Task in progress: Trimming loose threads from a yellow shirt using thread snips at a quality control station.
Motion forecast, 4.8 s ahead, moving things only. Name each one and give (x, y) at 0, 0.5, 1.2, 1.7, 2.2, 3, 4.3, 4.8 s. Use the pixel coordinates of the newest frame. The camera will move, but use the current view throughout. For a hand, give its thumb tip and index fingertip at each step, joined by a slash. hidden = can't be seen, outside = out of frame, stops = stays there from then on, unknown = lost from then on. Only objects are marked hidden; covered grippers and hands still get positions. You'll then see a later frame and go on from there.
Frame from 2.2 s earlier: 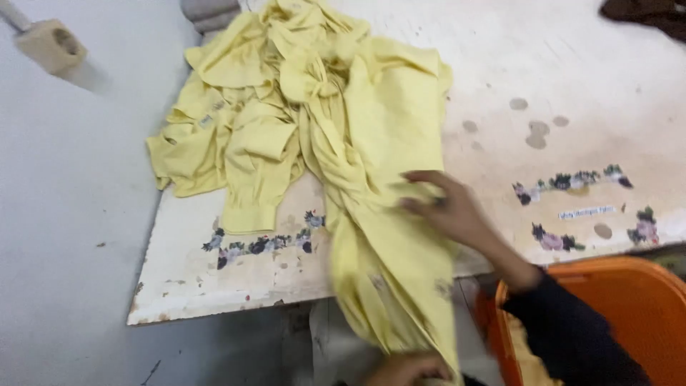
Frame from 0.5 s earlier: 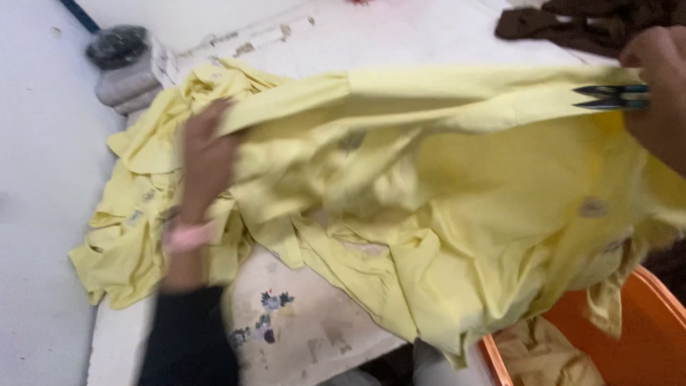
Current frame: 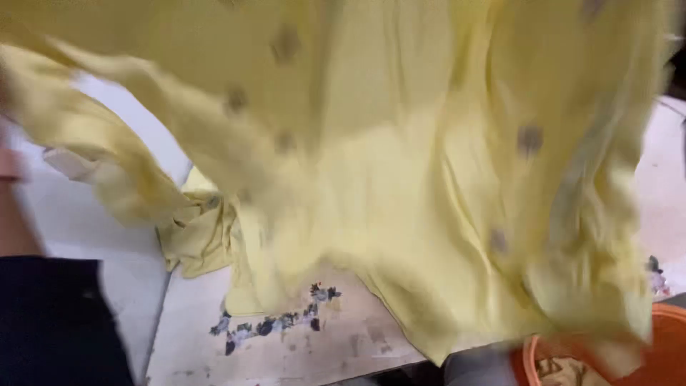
yellow long-sleeved shirt: (375, 139) (343, 185) (340, 233) (356, 207) (354, 184) (358, 190) (361, 196) (358, 209)
teal thread snips: (612, 184) (529, 216) (460, 229) (433, 210) (403, 210) (396, 234) (457, 217) (476, 292)
left hand: (38, 65)/(44, 82) (151, 255)/(131, 233) (264, 242)/(264, 216) (310, 239)/(312, 216) (374, 237)/(369, 219) (354, 223)/(351, 212) (373, 242)/(378, 242) (311, 237)/(313, 221)

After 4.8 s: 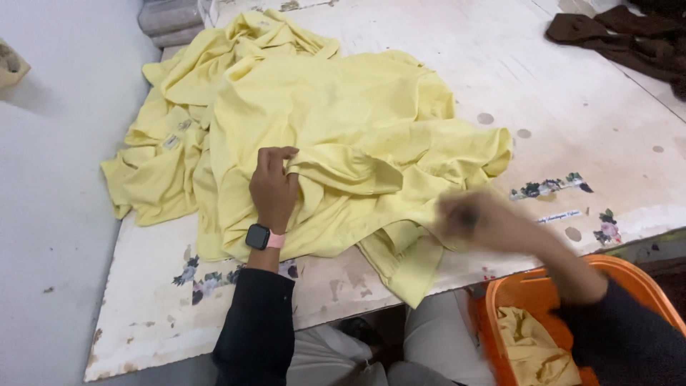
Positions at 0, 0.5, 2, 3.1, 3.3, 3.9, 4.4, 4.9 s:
yellow long-sleeved shirt: (343, 145) (343, 142) (338, 127) (344, 125) (343, 124) (338, 121) (336, 132) (333, 124)
teal thread snips: (465, 219) hidden (376, 159) (371, 165) (374, 164) (363, 182) (374, 185) (384, 159)
left hand: (291, 173)/(294, 155) (311, 176)/(306, 150) (344, 170)/(329, 173) (356, 175)/(338, 177) (356, 177)/(339, 179) (361, 197)/(346, 186) (358, 195)/(345, 181) (377, 189)/(355, 167)
right hand: (433, 245)/(442, 238) (385, 330)/(379, 329) (368, 168)/(373, 150) (363, 170)/(365, 157) (366, 167)/(366, 158) (363, 179)/(356, 177) (364, 178)/(357, 175) (362, 168)/(364, 168)

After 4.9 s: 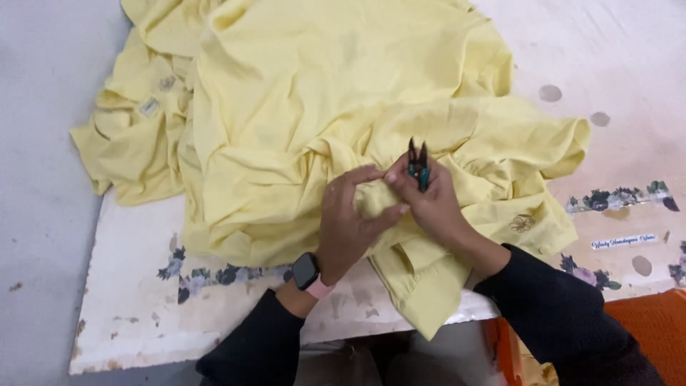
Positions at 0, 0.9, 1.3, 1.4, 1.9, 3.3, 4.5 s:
yellow long-sleeved shirt: (354, 113) (357, 114) (360, 117) (361, 117) (366, 115) (369, 122) (363, 122)
teal thread snips: (418, 166) (401, 175) (396, 174) (392, 178) (442, 158) (430, 204) (406, 201)
left hand: (405, 210)/(377, 177) (367, 191)/(367, 186) (368, 192)/(368, 187) (368, 191)/(366, 186) (366, 189)/(368, 189) (364, 199)/(368, 202) (379, 198)/(374, 191)
right hand: (387, 175)/(390, 174) (392, 180)/(391, 166) (390, 180)/(389, 169) (392, 178)/(390, 169) (411, 156)/(410, 156) (388, 198)/(397, 203) (381, 198)/(387, 183)

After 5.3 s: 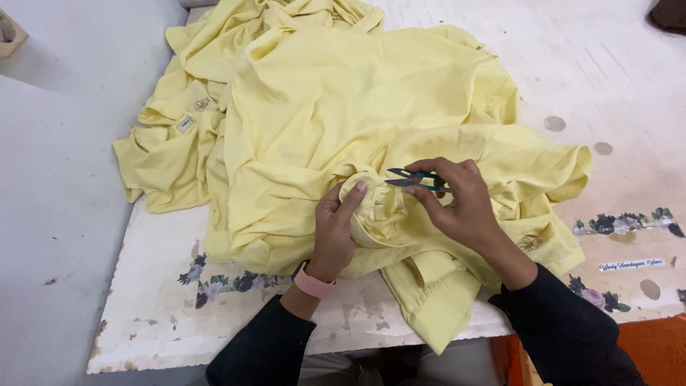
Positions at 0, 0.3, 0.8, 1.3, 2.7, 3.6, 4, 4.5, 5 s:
yellow long-sleeved shirt: (375, 137) (379, 138) (380, 134) (380, 137) (395, 137) (380, 139) stops
teal thread snips: (416, 180) (409, 182) (404, 186) (429, 181) (413, 198) (422, 189) (412, 190) (401, 199) (396, 195)
left hand: (367, 179)/(370, 178) (373, 185)/(375, 183) (379, 190)/(378, 183) (332, 178)/(332, 171) (375, 193)/(386, 192) (382, 199)/(386, 205) (374, 201)/(384, 205) (378, 202)/(388, 206) (381, 202)/(370, 204)
right hand: (406, 186)/(409, 167) (402, 188)/(402, 173) (401, 186)/(400, 178) (395, 203)/(410, 175) (398, 198)/(405, 196) (399, 199)/(398, 195) (392, 202)/(395, 176) (393, 204)/(390, 192) (396, 197)/(393, 187)

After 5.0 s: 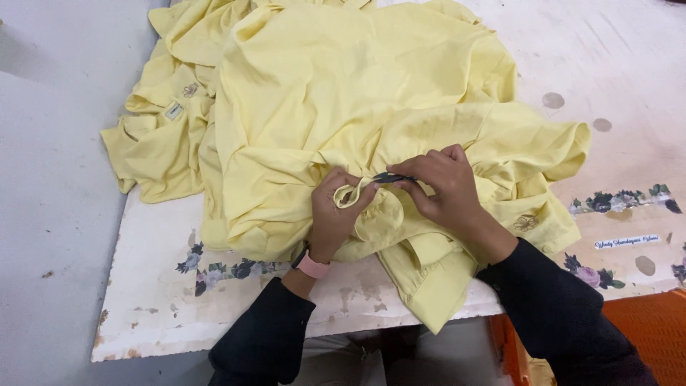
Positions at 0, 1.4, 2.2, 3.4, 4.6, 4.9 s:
teal thread snips: (391, 178) (425, 165) (428, 167) (433, 175) (396, 170) (398, 171)
left hand: (376, 185)/(365, 188) (380, 185)/(376, 177) (377, 182)/(374, 179) (364, 174)/(334, 151) (361, 175)/(338, 153) (361, 176)/(341, 152)
right hand: (392, 180)/(388, 170) (403, 174)/(410, 158) (397, 186)/(403, 168) (406, 166)/(402, 168) (389, 176)/(391, 159) (390, 175)/(391, 164)

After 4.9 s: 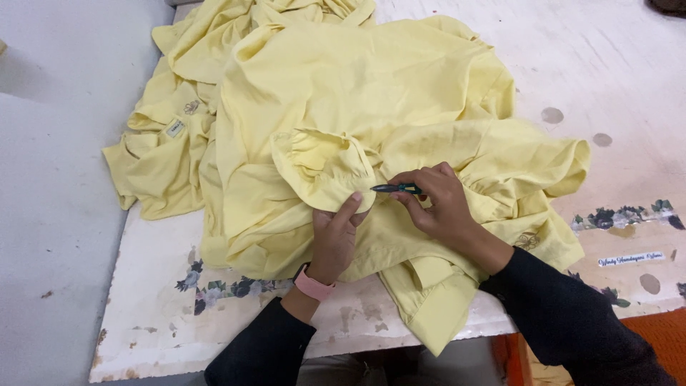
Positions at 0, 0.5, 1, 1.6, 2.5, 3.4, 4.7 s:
teal thread snips: (398, 189) (390, 194) (389, 196) (418, 204) (394, 193) (411, 189) (398, 187)
left hand: (361, 193)/(341, 168) (361, 198)/(345, 169) (364, 200)/(344, 172) (354, 188)/(325, 164) (362, 193)/(331, 166) (400, 228)/(381, 229) (363, 198)/(356, 188)
right hand: (390, 192)/(390, 181) (389, 196)/(387, 185) (390, 196)/(387, 187) (387, 203)/(388, 197) (388, 195)/(388, 181) (387, 193)/(397, 193) (395, 190)/(393, 175)

